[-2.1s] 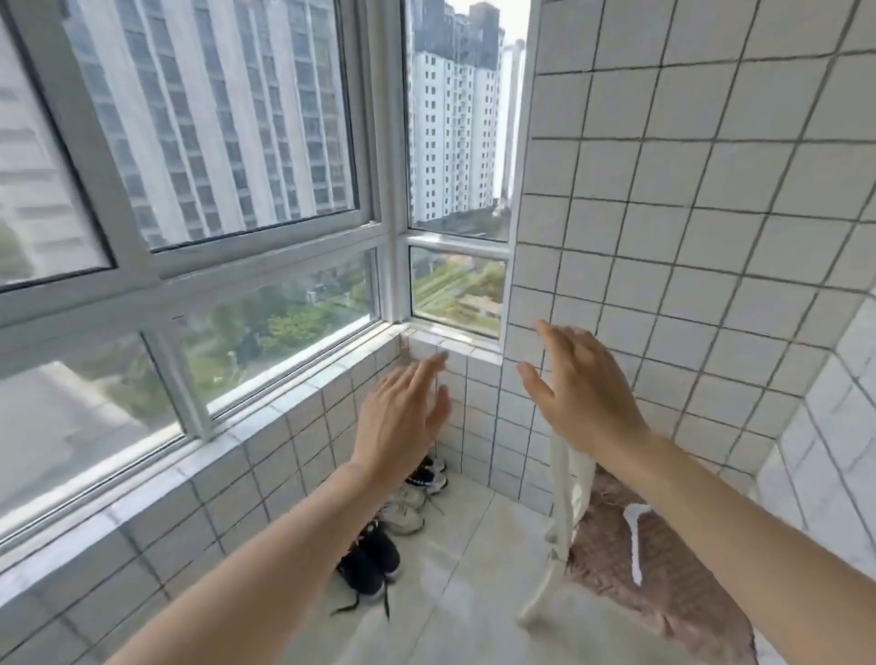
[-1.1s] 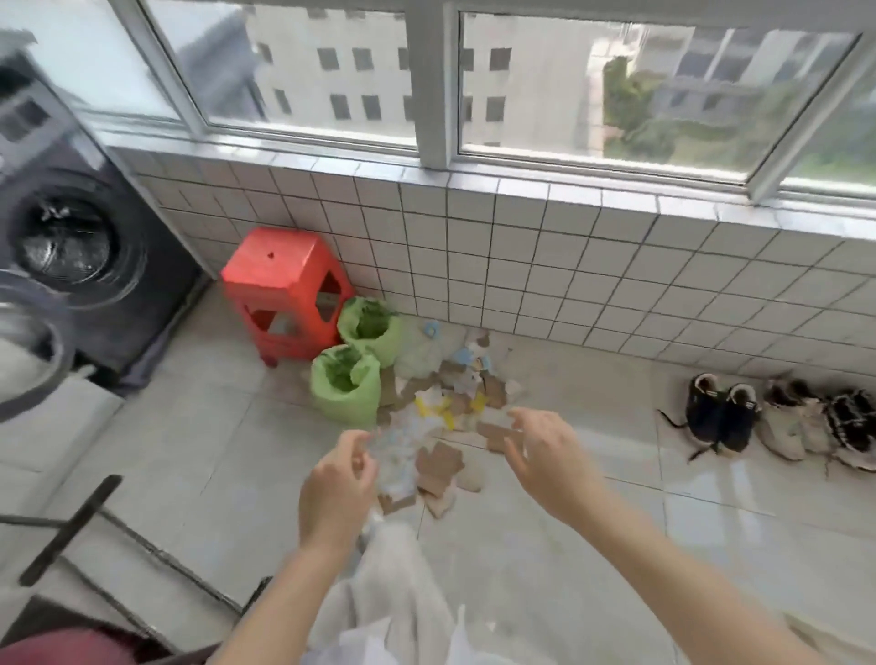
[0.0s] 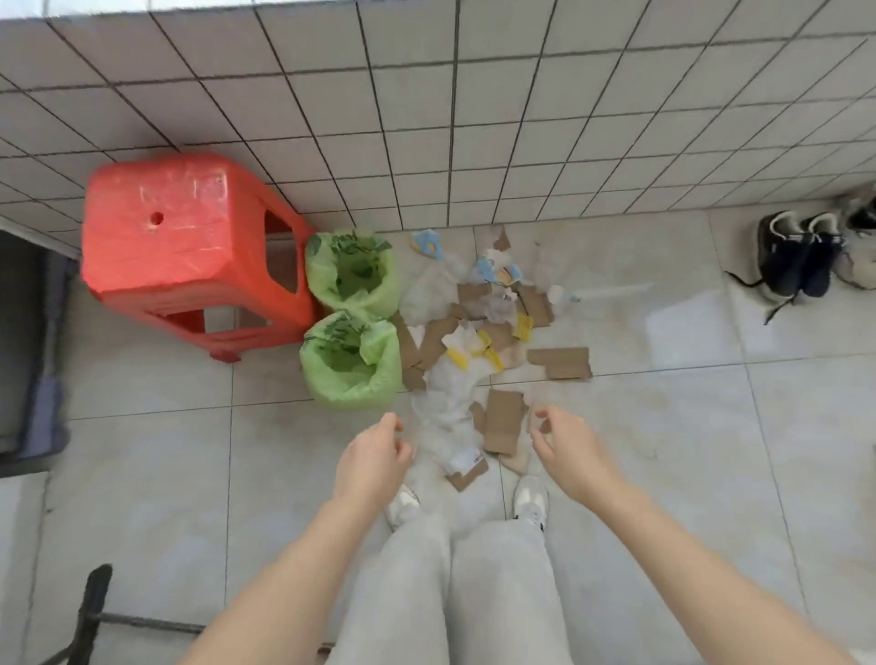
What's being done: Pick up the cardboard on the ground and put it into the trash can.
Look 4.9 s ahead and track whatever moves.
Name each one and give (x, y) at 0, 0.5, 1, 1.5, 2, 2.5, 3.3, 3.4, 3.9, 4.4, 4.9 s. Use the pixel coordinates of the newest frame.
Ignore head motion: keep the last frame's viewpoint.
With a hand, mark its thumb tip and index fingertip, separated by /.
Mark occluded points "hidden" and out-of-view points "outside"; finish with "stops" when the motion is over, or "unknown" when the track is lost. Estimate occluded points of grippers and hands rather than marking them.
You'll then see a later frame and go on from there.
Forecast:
rectangular brown cardboard with flap: (504, 421) (504, 421) (504, 421) (501, 424) (509, 411) (522, 403) (510, 404) (508, 403) (495, 404) (512, 413) (509, 444)
cardboard piece with barcode label: (465, 469) (465, 469) (465, 469) (465, 469) (465, 469) (465, 469) (467, 439) (467, 435) (471, 439) (444, 438) (408, 446)
left hand: (397, 438)/(398, 425) (440, 404)/(440, 394) (466, 405)/(470, 402) (478, 424)/(482, 411) (486, 418)/(488, 405) (472, 410)/(471, 406) (466, 439)/(463, 437) (467, 439)/(464, 431) (467, 454)/(468, 441) (447, 435)/(440, 422) (417, 436)/(415, 430)
right hand: (537, 426)/(540, 410) (498, 399)/(499, 391) (494, 398)/(491, 386) (511, 427)/(491, 400) (522, 428)/(526, 395) (522, 406)/(534, 401) (505, 400)/(515, 406) (503, 398)/(516, 402) (496, 407)/(513, 399) (505, 416)/(512, 408) (505, 447)/(507, 441)

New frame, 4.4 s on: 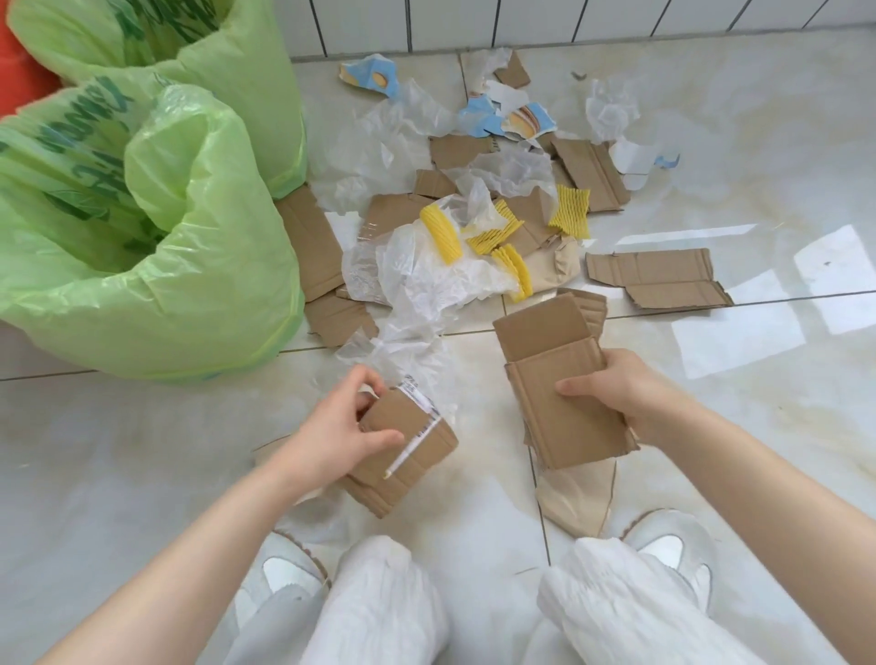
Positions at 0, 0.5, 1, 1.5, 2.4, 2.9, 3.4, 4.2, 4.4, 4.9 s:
rectangular brown cardboard with flap: (564, 384) (559, 464) (540, 406) (544, 399) (492, 321) (65, 56) (154, 232) stops
cardboard piece with barcode label: (398, 450) (314, 475) (295, 442) (284, 441) (213, 423) outside (103, 249) hidden hidden hidden
tan fan-shaped cardboard piece: (656, 400) (656, 400) (656, 400) (656, 400) (656, 400) (656, 400) (656, 400) (656, 400) (656, 400) (672, 387)
left hand: (402, 437)/(383, 400) (329, 445)/(327, 432) (302, 417)/(295, 406) (281, 415)/(264, 404) (200, 388)/(176, 363) outside (64, 173)/(33, 168) (401, 310)/(402, 299) (481, 327)/(485, 321) (642, 282)/(638, 268)
right hand: (552, 385)/(564, 369) (555, 469)/(556, 454) (538, 404)/(547, 384) (546, 397)/(564, 364) (483, 317)/(483, 276) (75, 53)/(60, 27) (109, 164)/(142, 154) (551, 305)/(542, 295) (634, 365)/(628, 345) (654, 409)/(652, 357)

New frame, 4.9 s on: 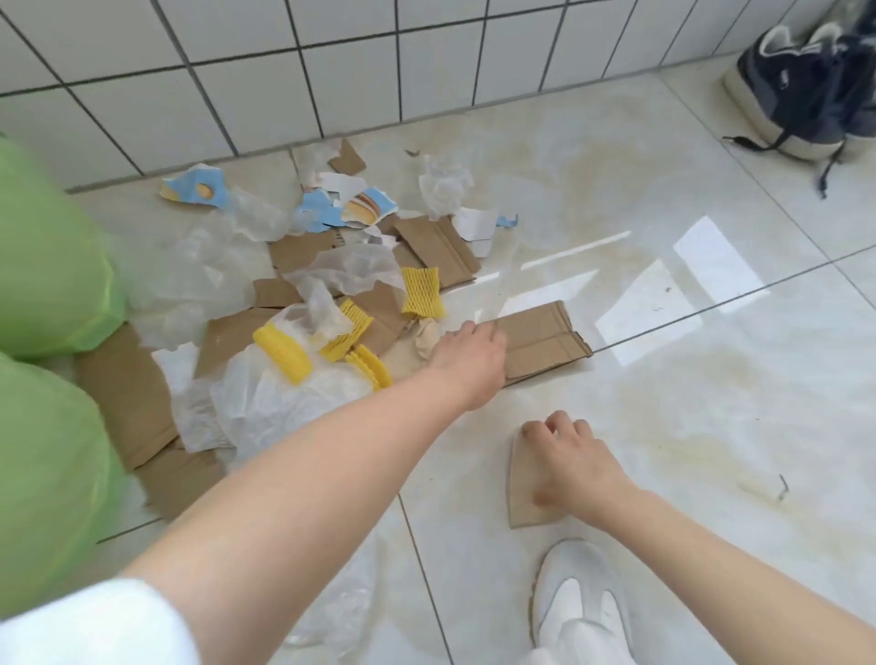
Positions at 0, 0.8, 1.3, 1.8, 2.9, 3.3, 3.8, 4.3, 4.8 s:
creased notched cardboard strip: (534, 340) (486, 318) (310, 348) (276, 402) (191, 420) (233, 437) (161, 435) (188, 416) (148, 451)
tan fan-shaped cardboard piece: (534, 481) (494, 443) (414, 353) (387, 353) (352, 429) (334, 551) (380, 413) (348, 437) (333, 375)
crumpled translucent plastic wrap: (274, 400) (274, 400) (294, 426) (150, 645) stops
left hand: (496, 360)/(492, 342) (462, 343)/(453, 344) (298, 380)/(298, 367) (265, 445)/(262, 444) (187, 459)/(189, 464) (220, 473)/(226, 445) (169, 466)/(173, 482) (195, 450)/(184, 449) (153, 490)/(115, 485)
right hand: (539, 488)/(529, 429) (499, 444)/(492, 422) (428, 342)/(439, 342) (403, 334)/(413, 329) (350, 405)/(366, 404) (331, 529)/(348, 524) (391, 397)/(419, 387) (356, 426)/(369, 404) (355, 359)/(369, 340)

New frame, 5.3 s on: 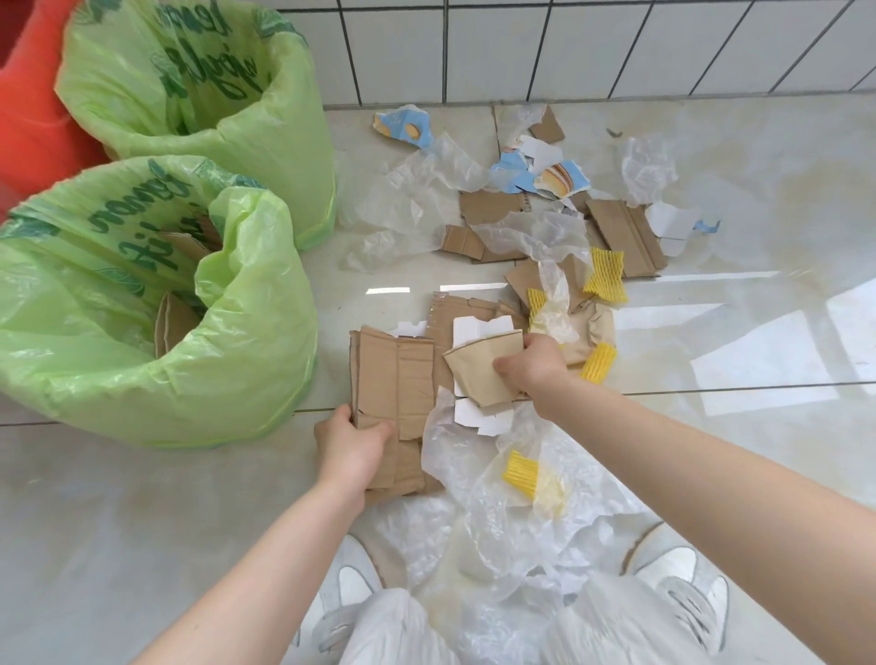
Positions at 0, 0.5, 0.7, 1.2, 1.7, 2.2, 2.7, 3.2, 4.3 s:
creased notched cardboard strip: (394, 387) (380, 361) (365, 340) (377, 271) (238, 173) outside (133, 294) stops
tan fan-shaped cardboard piece: (486, 367) (487, 366) (490, 360) (504, 269) (457, 191) (162, 128) (168, 281) stops
long taped brown cardboard piece: (454, 322) (454, 322) (454, 322) (454, 322) (454, 322) (454, 322) (454, 322) (454, 322) (473, 338)
left hand: (394, 422)/(381, 413) (374, 398)/(363, 380) (353, 386)/(335, 370) (363, 328)/(342, 322) (237, 233)/(171, 199) outside (104, 295)/(62, 243) (304, 299)/(316, 263) (449, 488)/(453, 449)
right hand: (494, 362)/(502, 351) (504, 358)/(506, 343) (506, 351)/(506, 338) (514, 267)/(516, 239) (472, 174)/(476, 129) (143, 85)/(135, 57) (180, 223)/(171, 209) (432, 262)/(420, 250) (493, 364)/(490, 353)

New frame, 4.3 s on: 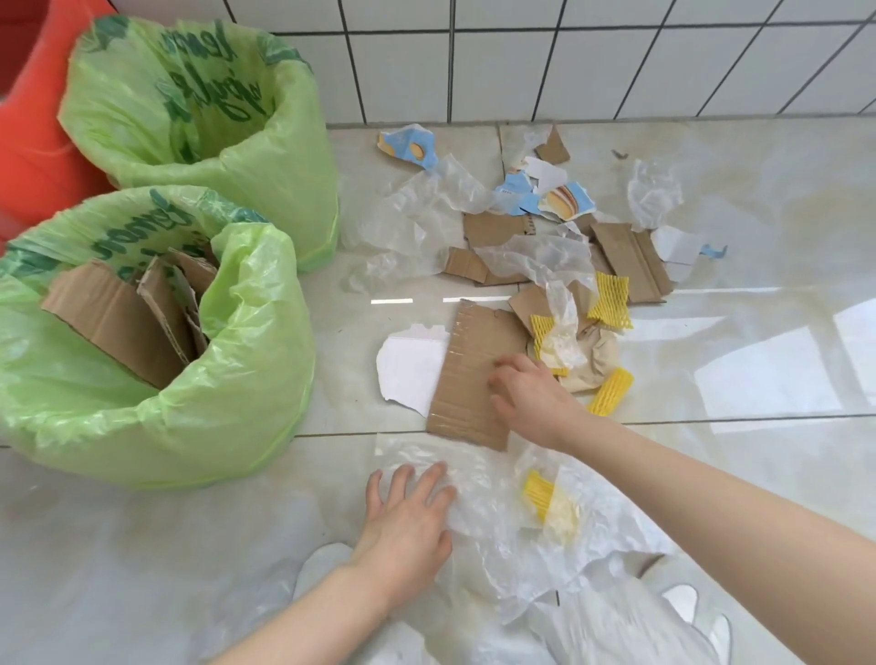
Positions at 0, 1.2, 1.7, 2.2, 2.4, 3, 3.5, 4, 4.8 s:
long taped brown cardboard piece: (475, 374) (467, 365) (636, 271) (654, 244) (645, 260) (638, 346) (647, 344) (612, 342) (617, 330)
torn white paperboard piece: (412, 367) (398, 418) (451, 322) (466, 299) (462, 313) (457, 397) (462, 324) (513, 264) (516, 258)
yellow foam net sleeve: (610, 300) (610, 300) hidden hidden hidden (579, 380) (575, 383) (542, 386) (535, 375)
left hand: (448, 522)/(453, 480) (389, 376)/(402, 365) (430, 283)/(432, 280) (490, 282)/(456, 271) (483, 298)/(463, 281) (472, 366)/(456, 359) (454, 289)/(420, 293) (503, 241)/(471, 244) (502, 260)/(481, 243)
right hand: (495, 394)/(492, 381) (451, 368)/(459, 357) (621, 266)/(627, 258) (653, 238)/(647, 245) (645, 250)/(641, 260) (644, 345)/(630, 340) (637, 338)/(655, 339) (595, 348)/(615, 336) (600, 342)/(618, 324)

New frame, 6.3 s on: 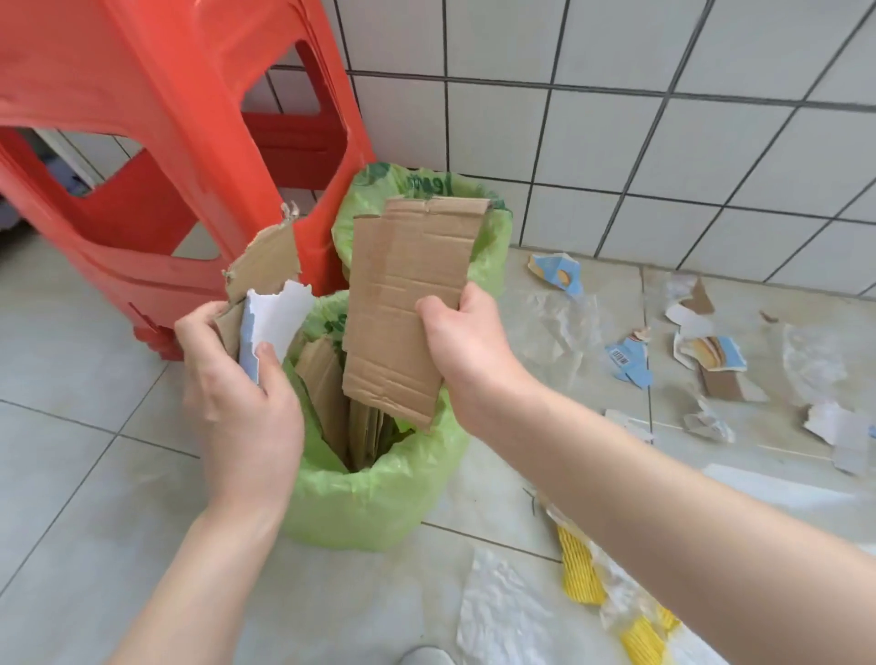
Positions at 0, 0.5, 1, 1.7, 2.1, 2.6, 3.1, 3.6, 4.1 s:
long taped brown cardboard piece: (411, 304) (385, 339) (384, 339) (398, 324) (387, 321) (382, 357) (365, 384) stops
torn white paperboard piece: (274, 326) (334, 376) (347, 372) (366, 437) stops
yellow foam net sleeve: hidden hidden hidden hidden hidden hidden (673, 522) (666, 514) (772, 524)
left hand: (261, 346)/(230, 310) (357, 398)/(314, 321) (361, 364)/(348, 321) (385, 368)/(374, 351) (393, 370)/(353, 305) (387, 367)/(365, 313) (563, 402)/(573, 375) (630, 533)/(631, 505) (634, 513)/(606, 461)
right hand: (421, 300)/(418, 282) (375, 358)/(384, 334) (406, 323)/(392, 336) (410, 307)/(433, 283) (405, 302)/(406, 313) (430, 347)/(438, 363) (638, 435)/(623, 425) (672, 610)/(641, 548) (735, 566)/(740, 545)

